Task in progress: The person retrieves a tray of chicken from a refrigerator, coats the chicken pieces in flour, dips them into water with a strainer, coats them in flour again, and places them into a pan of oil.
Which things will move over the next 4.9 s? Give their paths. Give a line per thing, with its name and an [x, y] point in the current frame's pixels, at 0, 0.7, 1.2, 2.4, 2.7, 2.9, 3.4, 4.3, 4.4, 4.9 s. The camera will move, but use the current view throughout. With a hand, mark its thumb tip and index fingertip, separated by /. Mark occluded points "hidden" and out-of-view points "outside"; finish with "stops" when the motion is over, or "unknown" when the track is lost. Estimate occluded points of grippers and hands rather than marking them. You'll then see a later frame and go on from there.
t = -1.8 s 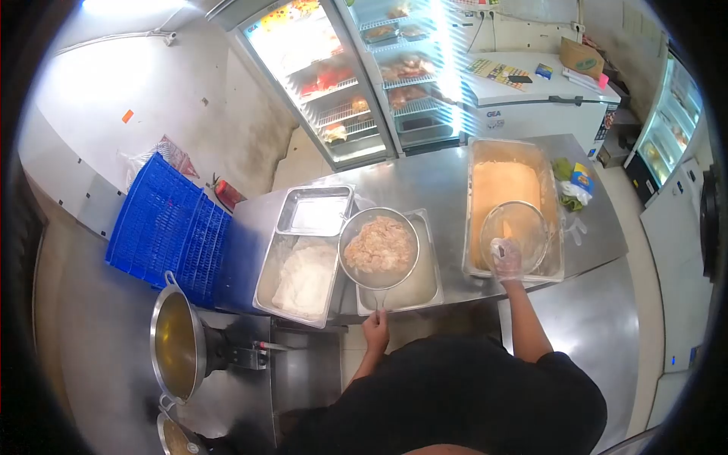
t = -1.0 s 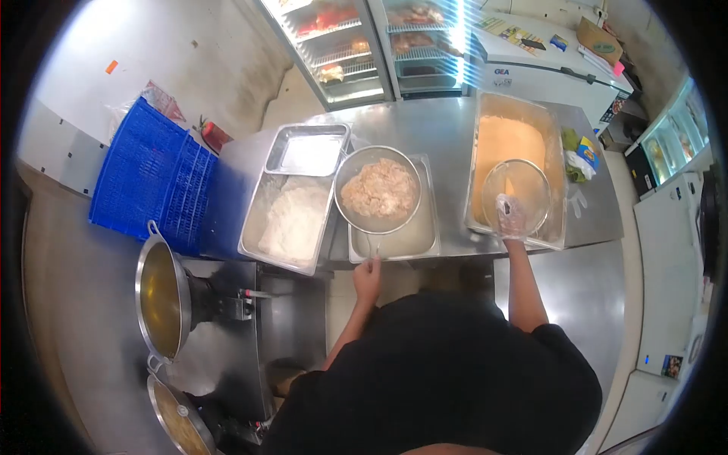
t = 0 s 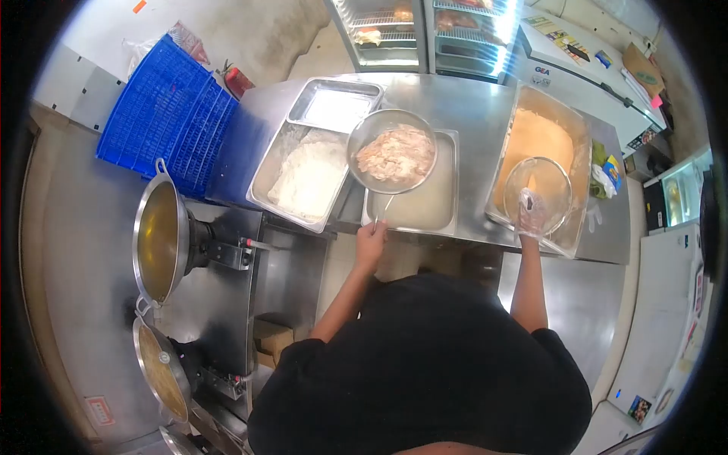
round metal mesh strainer: [391, 152] [289, 168] [323, 138] [408, 175] stops
batch of raw chicken pieces: [395, 155] [337, 170] [301, 181] [301, 181] [301, 181] [301, 181] [302, 189] [288, 180] [287, 180] [294, 185]
left hand: [384, 221]/[385, 235] [290, 234]/[286, 225] [332, 218]/[333, 216] [278, 217]/[283, 216] [291, 217]/[293, 217] [286, 225]/[295, 228] [255, 184]/[257, 185] stops
right hand: [521, 201]/[526, 195] [520, 202]/[523, 193] [519, 202]/[523, 192] [404, 177]/[404, 162] [312, 174]/[315, 160] [330, 158]/[337, 157] [293, 163]/[299, 162] [298, 159]/[313, 151] [303, 157]/[317, 149] [303, 211]/[319, 198]

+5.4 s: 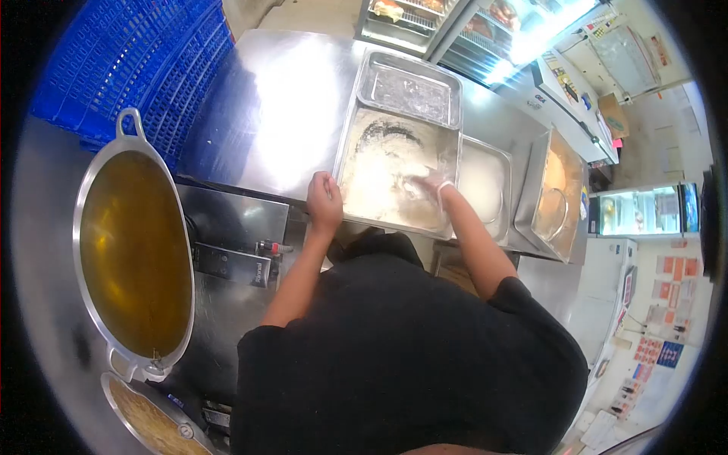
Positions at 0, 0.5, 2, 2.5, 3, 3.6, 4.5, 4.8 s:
batch of raw chicken pieces: [392, 185] [391, 182] [391, 180] [383, 180] [383, 177] [395, 181] [384, 178] [378, 180]
right hand: [405, 182]/[414, 181] [359, 212]/[369, 207] [401, 182]/[410, 170] [378, 183]/[380, 181] [354, 177]/[361, 150] [407, 174]/[413, 154] [390, 166]/[398, 150] [368, 147]/[371, 138]

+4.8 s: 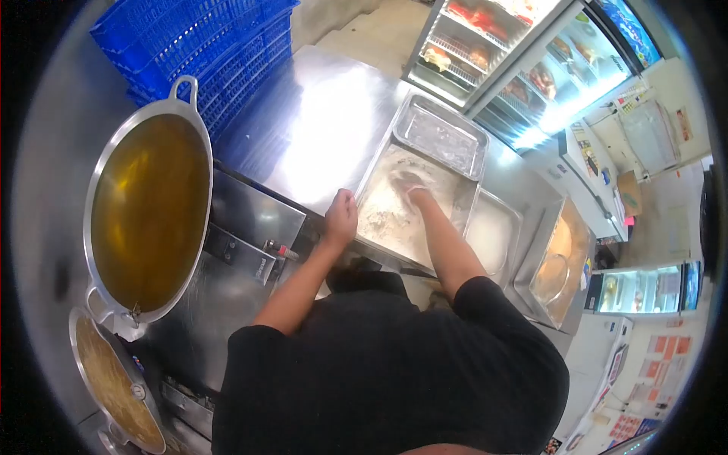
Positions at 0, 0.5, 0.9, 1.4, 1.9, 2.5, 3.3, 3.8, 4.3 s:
right hand: [392, 180]/[397, 173] [397, 179]/[400, 172] [371, 226]/[377, 211] [386, 229]/[407, 212] [414, 205]/[425, 189] [373, 233]/[385, 222] [393, 222]/[404, 205] [430, 187]/[432, 184] [376, 213]/[380, 208]

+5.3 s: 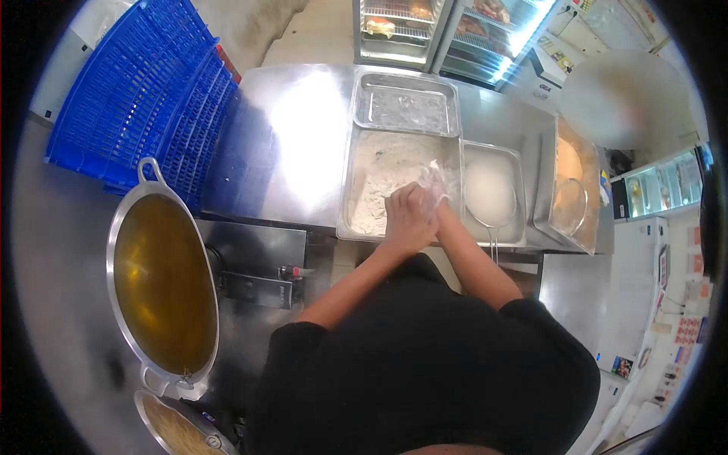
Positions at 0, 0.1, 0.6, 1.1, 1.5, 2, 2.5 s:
left hand: [438, 216]/[423, 189] [438, 210]/[421, 183] [432, 200]/[424, 173] [419, 195]/[402, 174] [434, 222]/[424, 194] [381, 419]/[377, 419] [426, 441]/[427, 436]
right hand: [429, 170]/[413, 175] [435, 172]/[420, 173] [434, 178]/[423, 177] [450, 216]/[433, 206] [503, 251]/[481, 228] outside outside

